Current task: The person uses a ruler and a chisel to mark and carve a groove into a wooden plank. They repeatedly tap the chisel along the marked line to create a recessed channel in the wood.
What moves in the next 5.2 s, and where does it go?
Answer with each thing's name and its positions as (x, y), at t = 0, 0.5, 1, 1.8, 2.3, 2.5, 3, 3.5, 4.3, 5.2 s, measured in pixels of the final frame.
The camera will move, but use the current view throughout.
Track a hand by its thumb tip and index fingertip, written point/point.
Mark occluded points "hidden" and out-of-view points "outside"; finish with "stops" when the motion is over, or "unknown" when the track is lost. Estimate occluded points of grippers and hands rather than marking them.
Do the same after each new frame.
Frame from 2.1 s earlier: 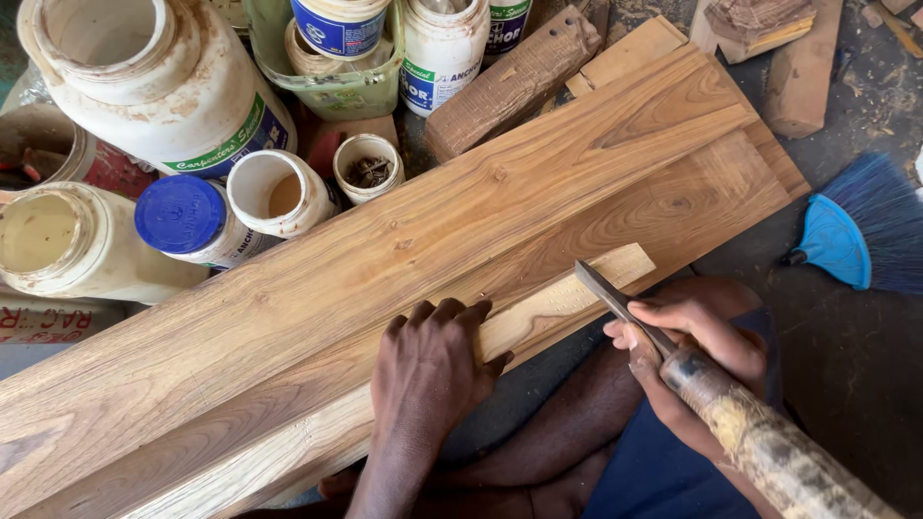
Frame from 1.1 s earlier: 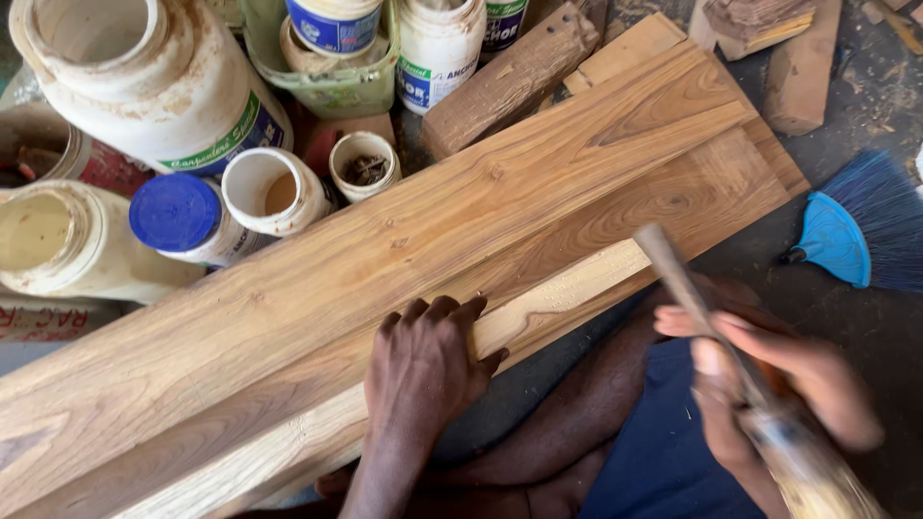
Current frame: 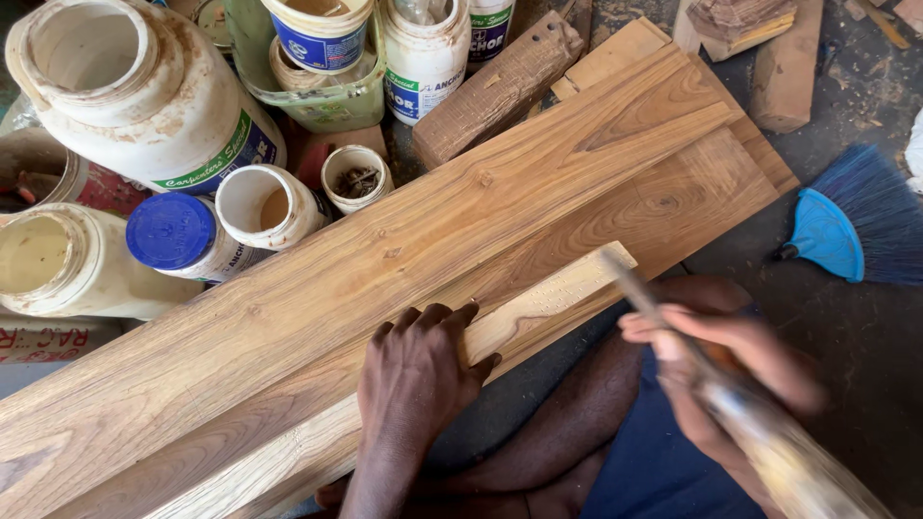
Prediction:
wooden-handled chisel: (733, 407) (764, 409) (706, 397) (709, 405) (726, 402) (762, 419) (730, 412) (736, 411) (745, 395) (749, 410)
right hand: (675, 333)/(663, 313) (680, 310)/(649, 315) (646, 306)/(616, 307) (644, 343)/(643, 309) (648, 350)/(654, 318) (677, 347)/(673, 320) (649, 356)/(649, 322) (657, 349)/(666, 325) (665, 322)/(669, 299) (675, 328)/(654, 302)

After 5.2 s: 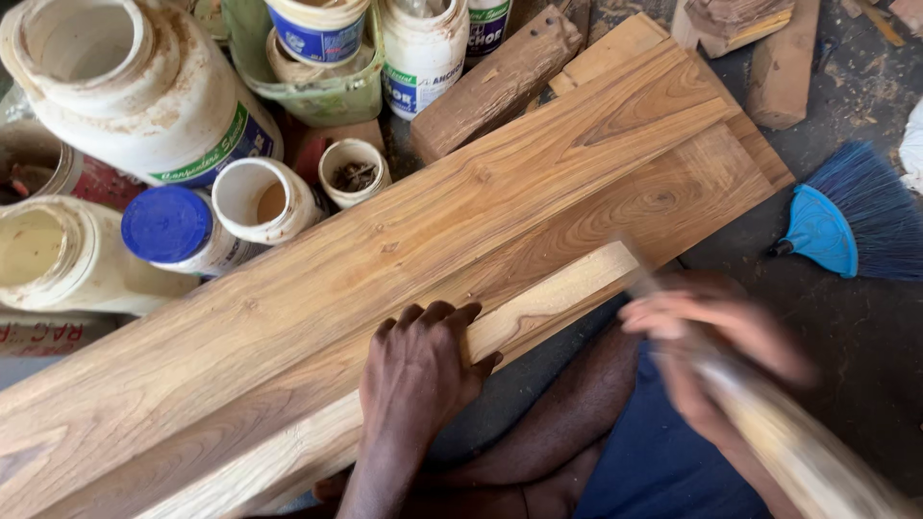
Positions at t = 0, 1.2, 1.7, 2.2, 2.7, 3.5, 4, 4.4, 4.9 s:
wooden-handled chisel: (743, 396) (738, 396) (744, 378) (765, 390) (775, 406) (694, 401) (698, 404) (689, 411) (701, 398)
long narrow pale wood strip: (336, 425) (337, 426) (340, 419) (345, 419) (312, 430) (332, 428) stops
left hand: (493, 359)/(471, 304) (490, 360)/(473, 308) (497, 352)/(476, 297) (502, 358)/(474, 315) (461, 382)/(430, 288) (479, 371)/(453, 316) (482, 371)/(455, 314) (480, 369)/(453, 309) (475, 373)/(457, 313)
right hand: (671, 318)/(651, 293) (640, 327)/(644, 300) (648, 314)/(655, 291) (681, 326)/(700, 303) (688, 342)/(705, 319) (602, 358)/(603, 329) (604, 353)/(615, 336) (617, 355)/(625, 340) (610, 341)/(617, 328)

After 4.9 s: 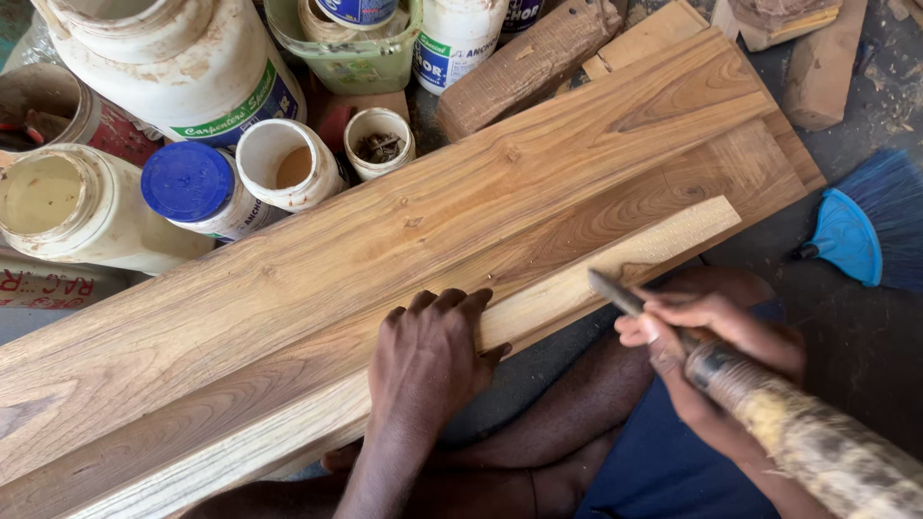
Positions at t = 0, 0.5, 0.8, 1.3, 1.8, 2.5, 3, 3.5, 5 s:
wooden-handled chisel: (743, 389) (764, 394) (739, 384) (769, 393) (736, 408) (771, 414) (740, 416) (759, 410) (757, 390)
right hand: (648, 327)/(655, 315) (684, 307)/(665, 294) (649, 315)/(646, 304) (683, 302)/(673, 287) (658, 322)/(635, 308) (689, 335)/(666, 305) (660, 366)/(656, 326) (688, 345)/(677, 321) (655, 312)/(659, 290)

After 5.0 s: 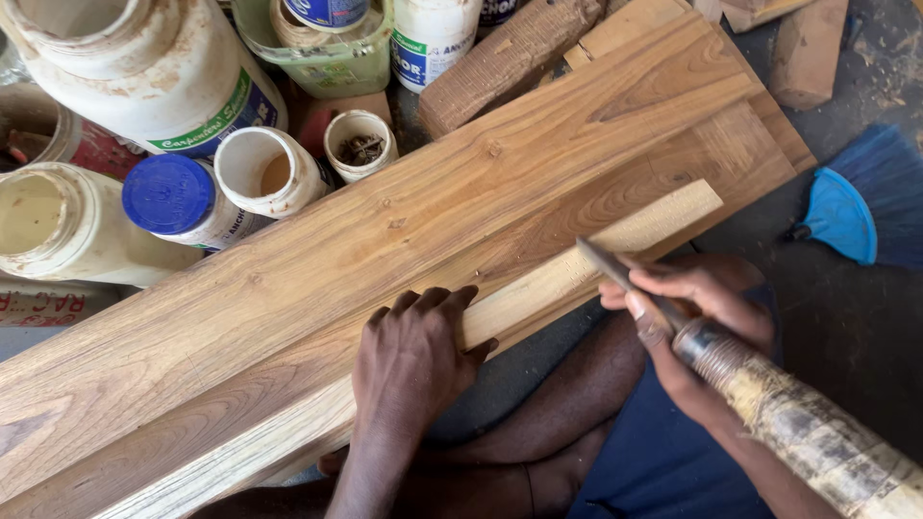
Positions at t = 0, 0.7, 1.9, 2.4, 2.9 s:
wooden-handled chisel: (736, 375) (742, 385) (753, 389) (753, 378) (758, 378)
right hand: (634, 301)/(638, 278) (657, 308)/(657, 289) (661, 316)/(668, 285) (651, 296)/(657, 282) (681, 299)/(676, 259)

